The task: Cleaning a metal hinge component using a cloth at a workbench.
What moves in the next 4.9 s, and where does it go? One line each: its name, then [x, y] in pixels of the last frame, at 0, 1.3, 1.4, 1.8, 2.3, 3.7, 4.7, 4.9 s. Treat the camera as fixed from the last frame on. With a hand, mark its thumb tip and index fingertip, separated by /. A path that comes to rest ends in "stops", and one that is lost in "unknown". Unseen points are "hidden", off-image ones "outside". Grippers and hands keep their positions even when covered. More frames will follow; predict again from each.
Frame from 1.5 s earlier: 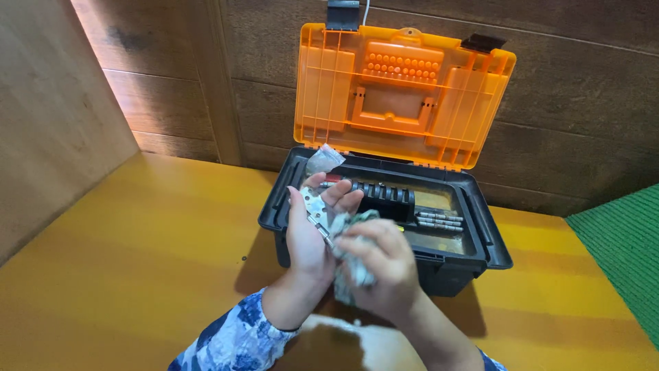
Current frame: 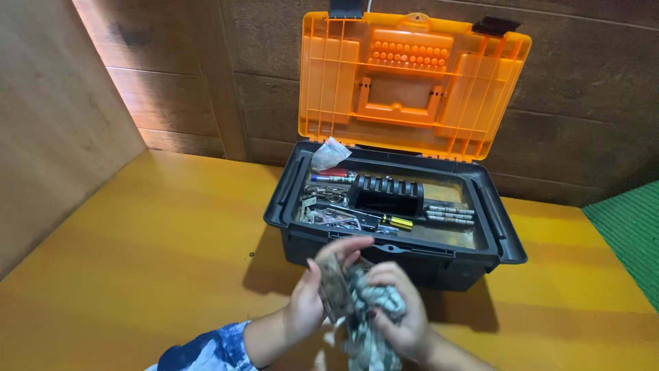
metal hinge: [334, 286] [353, 289] [353, 288] [358, 292] [362, 292] [351, 288] [356, 290] [357, 300]
green and white checked cloth: [371, 322] [374, 329] [372, 332] [374, 330] [388, 323] [388, 305] [367, 331] [375, 324]
left hand: [309, 256]/[362, 239] [352, 288]/[356, 291] [351, 289]/[356, 291] [353, 296]/[353, 296] [356, 302]/[354, 301] [349, 283]/[352, 293] [352, 290]/[360, 296] [356, 294]/[367, 297]
right hand: [371, 313]/[366, 286] [372, 308]/[373, 288] [369, 316]/[367, 298] [372, 309]/[372, 297] [386, 296]/[388, 284] [402, 293]/[401, 277] [370, 327]/[370, 316] [382, 313]/[383, 300]

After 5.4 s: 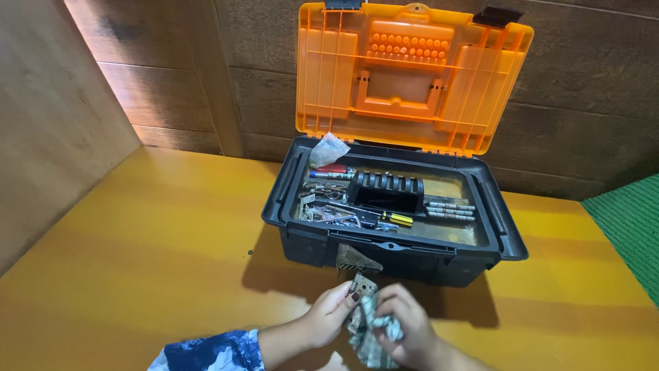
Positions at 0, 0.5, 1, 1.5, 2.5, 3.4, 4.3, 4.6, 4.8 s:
right hand: [377, 329]/[377, 318] [372, 336]/[373, 327] [377, 317]/[382, 305] [376, 320]/[382, 309] [373, 328]/[373, 318] [374, 334]/[373, 324] [376, 317]/[377, 306] stops

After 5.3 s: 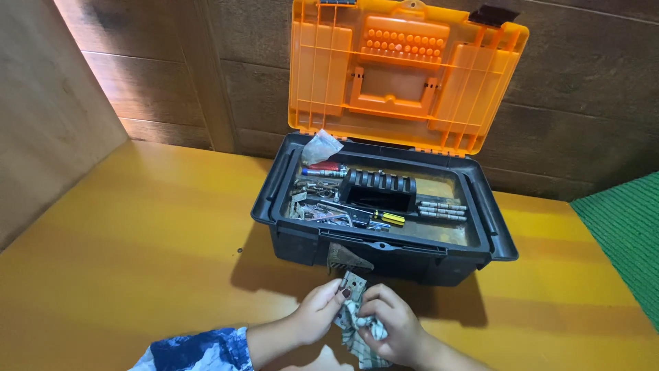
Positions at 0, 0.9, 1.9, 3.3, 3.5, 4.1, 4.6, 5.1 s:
green and white checked cloth: [364, 332] [363, 336] [377, 319] [366, 336] [381, 319] [375, 327] [379, 317] [375, 329]
right hand: [362, 330]/[359, 316] [364, 331]/[362, 319] [373, 313]/[374, 299] [365, 331]/[364, 320] [376, 313]/[378, 299] [370, 323]/[371, 309] [376, 311]/[375, 297] [372, 326]/[369, 309]

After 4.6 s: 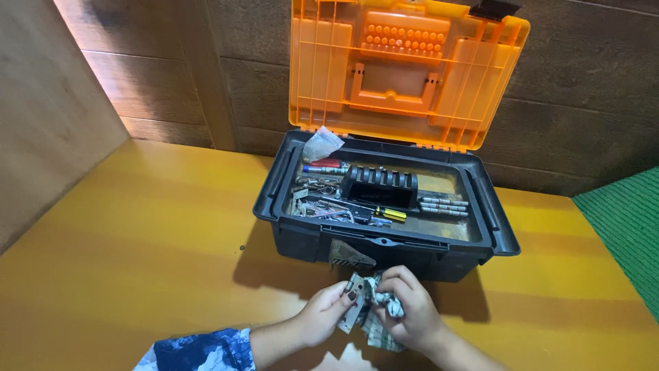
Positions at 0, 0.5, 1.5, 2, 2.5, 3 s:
metal hinge: [352, 302] [354, 302] [356, 296] [353, 302] [352, 303] [426, 188]
green and white checked cloth: [381, 312] [377, 325] [366, 334] [375, 324] [381, 315] [382, 313]
left hand: [352, 296]/[360, 301] [351, 297]/[362, 298] [347, 299]/[358, 300] [350, 296]/[359, 302] [351, 297]/[359, 304] [416, 199]/[417, 184]
right hand: [377, 307]/[377, 293] [374, 322]/[371, 305] [366, 332]/[364, 318] [371, 320]/[370, 306] [376, 309]/[377, 295] [373, 323]/[374, 287]

